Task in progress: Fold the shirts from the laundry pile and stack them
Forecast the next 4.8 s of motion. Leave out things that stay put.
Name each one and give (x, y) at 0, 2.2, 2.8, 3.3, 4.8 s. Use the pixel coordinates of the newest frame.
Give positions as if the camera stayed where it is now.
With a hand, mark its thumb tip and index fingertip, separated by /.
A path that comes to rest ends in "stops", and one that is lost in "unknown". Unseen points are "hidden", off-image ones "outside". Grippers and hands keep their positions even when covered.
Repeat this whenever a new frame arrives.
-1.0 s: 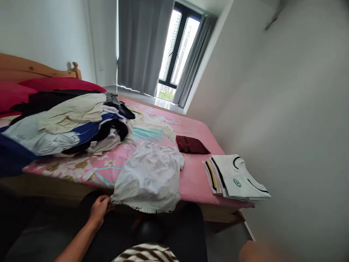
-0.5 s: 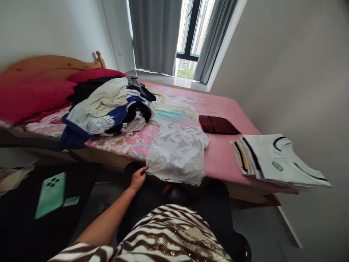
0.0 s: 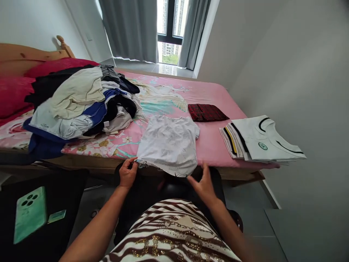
white Ultraman comic-print T-shirt: (169, 144) (183, 168) (175, 121) (175, 141) (176, 140)
left hand: (135, 162)/(136, 158) (97, 94)/(102, 85) (127, 135)/(132, 130) (144, 167)/(147, 161) (166, 169)/(170, 168)
right hand: (186, 180)/(198, 165) (314, 102)/(307, 93) (231, 141)/(225, 135) (207, 167)/(206, 164) (179, 168)/(179, 170)

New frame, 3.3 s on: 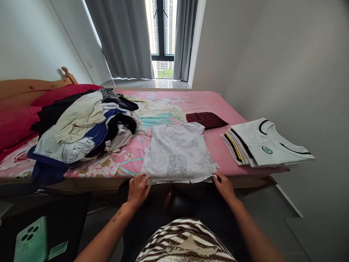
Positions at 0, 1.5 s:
left hand: (149, 184)/(151, 178) (172, 183)/(176, 183)
right hand: (214, 177)/(212, 174) (185, 180)/(185, 183)

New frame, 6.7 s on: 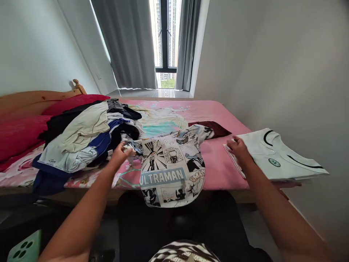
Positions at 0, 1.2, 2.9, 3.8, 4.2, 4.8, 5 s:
white Ultraman comic-print T-shirt: (170, 164) (171, 161) (188, 205) (168, 162) (168, 162) (164, 158) (163, 157)
left hand: (132, 148)/(128, 143) (137, 183)/(135, 183) (116, 123)/(120, 117) (125, 180)/(121, 180) (185, 196)/(190, 199) (169, 187)/(167, 185) (167, 188)/(165, 186)
right hand: (227, 141)/(228, 137) (209, 159)/(208, 161) (261, 127)/(256, 120) (197, 203)/(191, 197) (193, 204)/(188, 198) (206, 156)/(207, 155) (204, 148)/(205, 150)

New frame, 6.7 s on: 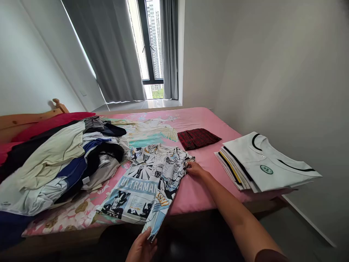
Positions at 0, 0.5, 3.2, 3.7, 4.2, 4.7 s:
white Ultraman comic-print T-shirt: (148, 180) (148, 180) (169, 199) (167, 193) (166, 186) (164, 180)

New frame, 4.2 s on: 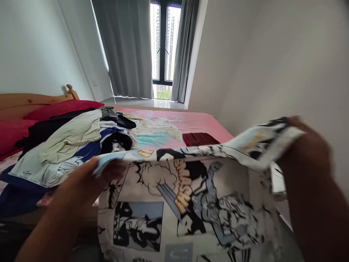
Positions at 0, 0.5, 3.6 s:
white Ultraman comic-print T-shirt: (172, 177) (171, 171) (171, 156)

